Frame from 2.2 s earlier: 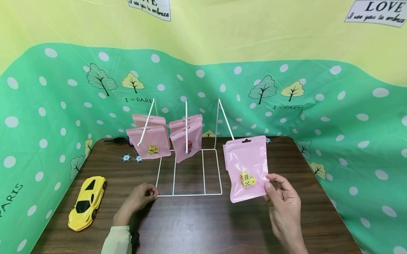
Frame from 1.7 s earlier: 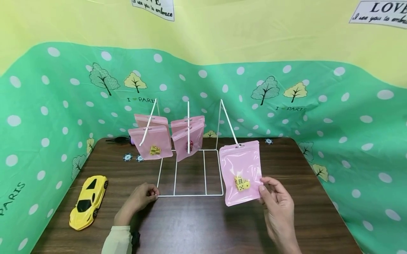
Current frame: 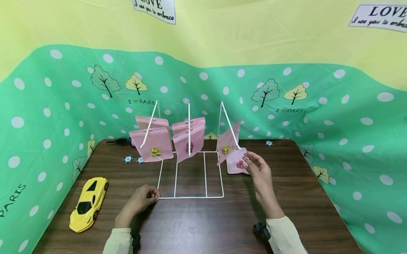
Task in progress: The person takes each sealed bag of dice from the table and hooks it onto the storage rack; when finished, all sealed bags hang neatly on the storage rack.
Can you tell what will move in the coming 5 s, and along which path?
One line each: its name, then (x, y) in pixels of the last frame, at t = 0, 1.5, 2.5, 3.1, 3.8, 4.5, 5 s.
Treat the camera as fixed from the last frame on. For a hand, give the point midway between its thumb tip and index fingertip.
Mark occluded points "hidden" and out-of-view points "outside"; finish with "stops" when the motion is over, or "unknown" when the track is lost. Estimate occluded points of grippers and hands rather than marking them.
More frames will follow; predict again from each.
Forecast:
right hand: (254, 157) (269, 171) (256, 168) (254, 167) (254, 167) (249, 167) (249, 166)

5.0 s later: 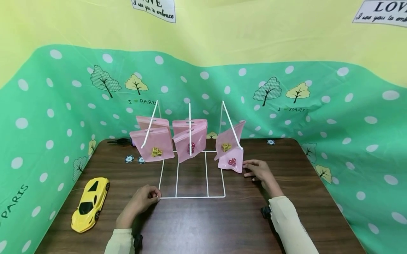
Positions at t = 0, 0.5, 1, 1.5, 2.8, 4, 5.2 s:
pink bag with red dice: (231, 160) (231, 160) (234, 160) (233, 161) (239, 161) (274, 164) (236, 166)
right hand: (251, 165) (248, 168) (254, 169) (249, 167) (256, 165) (297, 177) (260, 178)

